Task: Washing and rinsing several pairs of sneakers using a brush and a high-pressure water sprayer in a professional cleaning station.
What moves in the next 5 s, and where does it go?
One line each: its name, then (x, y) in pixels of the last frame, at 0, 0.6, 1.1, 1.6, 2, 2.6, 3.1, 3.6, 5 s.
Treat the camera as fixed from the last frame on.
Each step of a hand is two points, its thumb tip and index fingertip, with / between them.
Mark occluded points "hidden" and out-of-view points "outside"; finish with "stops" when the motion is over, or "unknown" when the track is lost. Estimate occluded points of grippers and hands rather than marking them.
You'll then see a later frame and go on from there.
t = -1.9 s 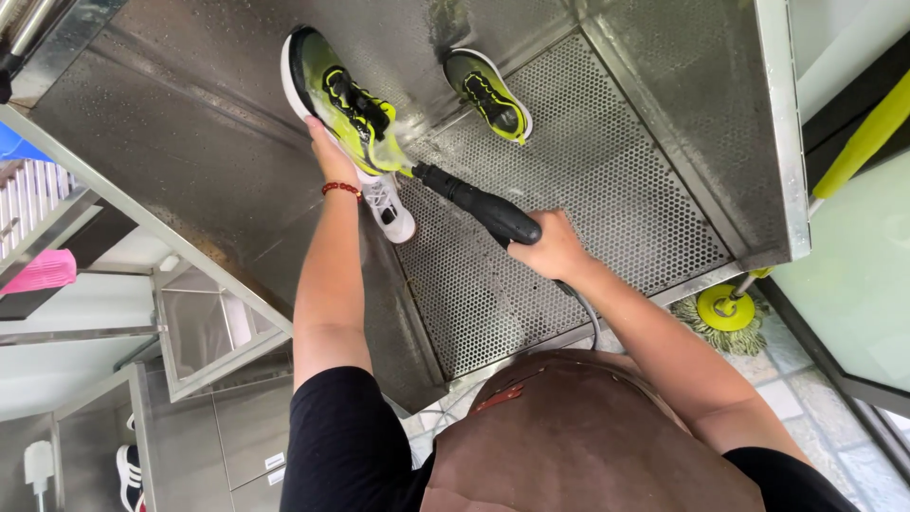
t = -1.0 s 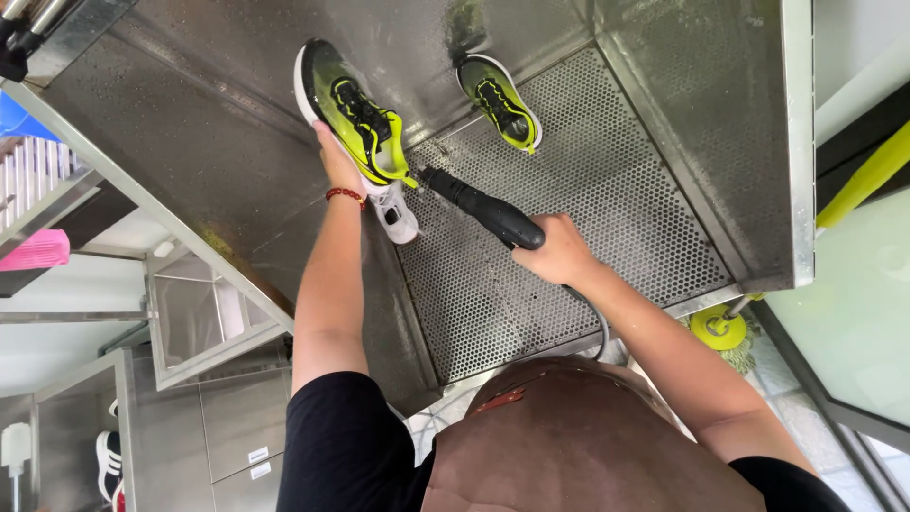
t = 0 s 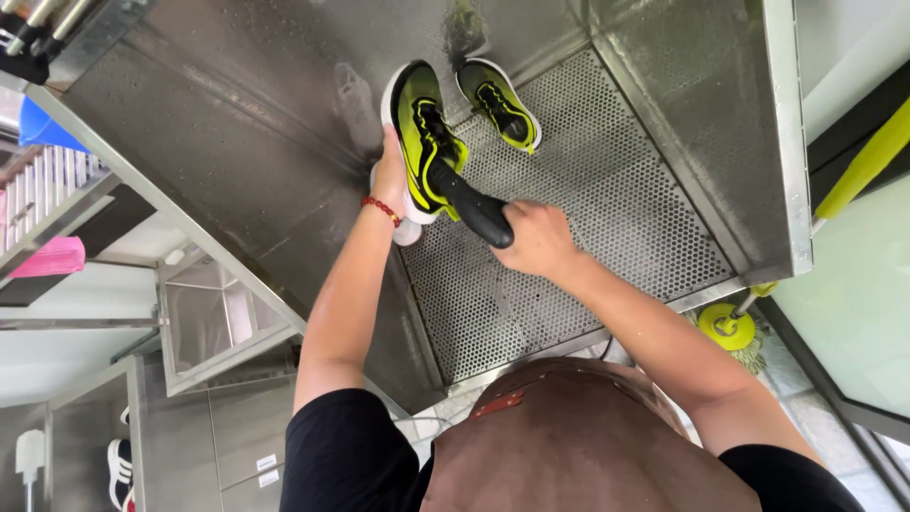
neon yellow and black sneaker: (422, 142) (420, 133) (418, 139) (394, 108) (360, 79) (357, 72) (364, 90) (370, 93) (363, 116)
black pressure spray gun: (475, 208) (476, 202) (478, 196) (480, 199) (516, 208) (521, 217) (514, 224) (512, 221) (506, 216)
left hand: (384, 123)/(421, 128) (384, 123)/(425, 123) (383, 127)/(421, 125) (359, 111)/(377, 131) (337, 80)/(330, 68) (330, 80)/(333, 80) (335, 100)/(341, 95) (337, 106)/(352, 105) (329, 118)/(354, 133)
right hand: (497, 232)/(513, 220) (500, 235)/(512, 222) (497, 228)/(514, 222) (514, 237)/(524, 226) (546, 245)/(550, 231) (554, 264)/(566, 252) (549, 267)/(560, 254) (546, 262)/(555, 249) (541, 264)/(551, 251)

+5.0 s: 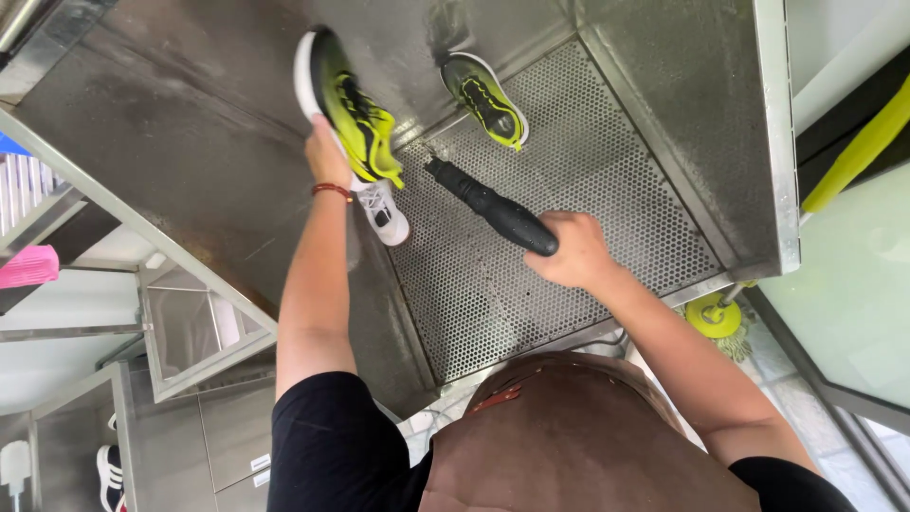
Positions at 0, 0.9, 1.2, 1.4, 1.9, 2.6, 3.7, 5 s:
neon yellow and black sneaker: (348, 111) (381, 131) (371, 128) (357, 110) (360, 117) (365, 141) (405, 77) (375, 100)
neon yellow and black sneaker: (485, 100) (485, 100) (485, 100) (485, 100) (485, 100) (485, 100) (485, 100) (467, 83)
black pressure spray gun: (496, 209) (511, 200) (507, 215) (504, 231) (506, 232) (500, 204) (601, 78) (604, 116)
left hand: (313, 113)/(340, 128) (351, 122)/(361, 131) (339, 126)/(350, 133) (320, 123)/(335, 130) (316, 122)/(331, 139) (334, 143)/(346, 138) (403, 120)/(368, 75) (423, 149)/(385, 145)
right hand: (532, 257)/(542, 243) (537, 250)/(547, 238) (541, 259)/(554, 250) (543, 272)/(555, 261) (547, 271)/(556, 258) (533, 250)/(545, 240) (598, 83)/(605, 91) (528, 112)/(519, 100)

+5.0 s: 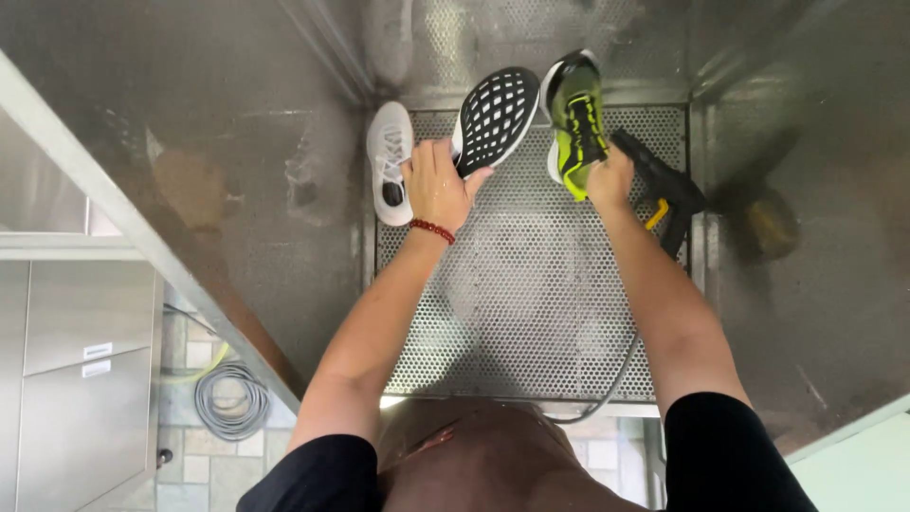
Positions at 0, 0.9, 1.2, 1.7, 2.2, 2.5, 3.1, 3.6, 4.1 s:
neon yellow and black sneaker: (492, 122) (497, 167) (499, 180) (469, 291) (481, 318) stops
neon yellow and black sneaker: (574, 122) (685, 117) (599, 220) (539, 300) (528, 309) stops
black pressure spray gun: (665, 185) (665, 185) (665, 185) (665, 185) (665, 185) (665, 185) (580, 254) (559, 286) (545, 349)
right hand: (598, 160)/(594, 142) (630, 101)/(593, 88) (571, 218)/(551, 216) (555, 315)/(554, 322) (573, 338)/(579, 351) (622, 302)/(657, 288) (577, 335)/(602, 326) (657, 241)/(637, 234) (676, 158)/(667, 160)

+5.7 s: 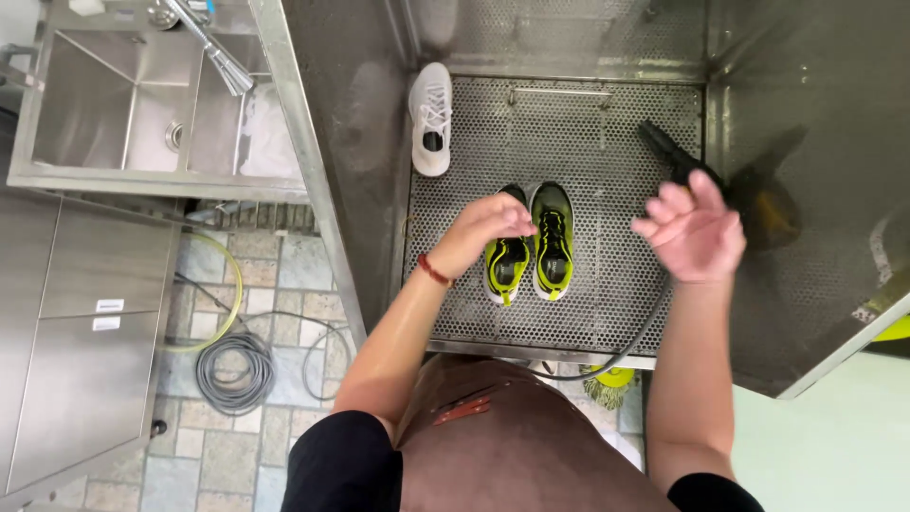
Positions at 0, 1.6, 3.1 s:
neon yellow and black sneaker: (506, 253) hidden (660, 420)
neon yellow and black sneaker: (552, 240) hidden (737, 422)
white sneaker: (431, 119) (431, 119) (471, 212)
right hand: (642, 201)/(631, 180) (686, 73)/(660, 36) (696, 484)/(699, 487)

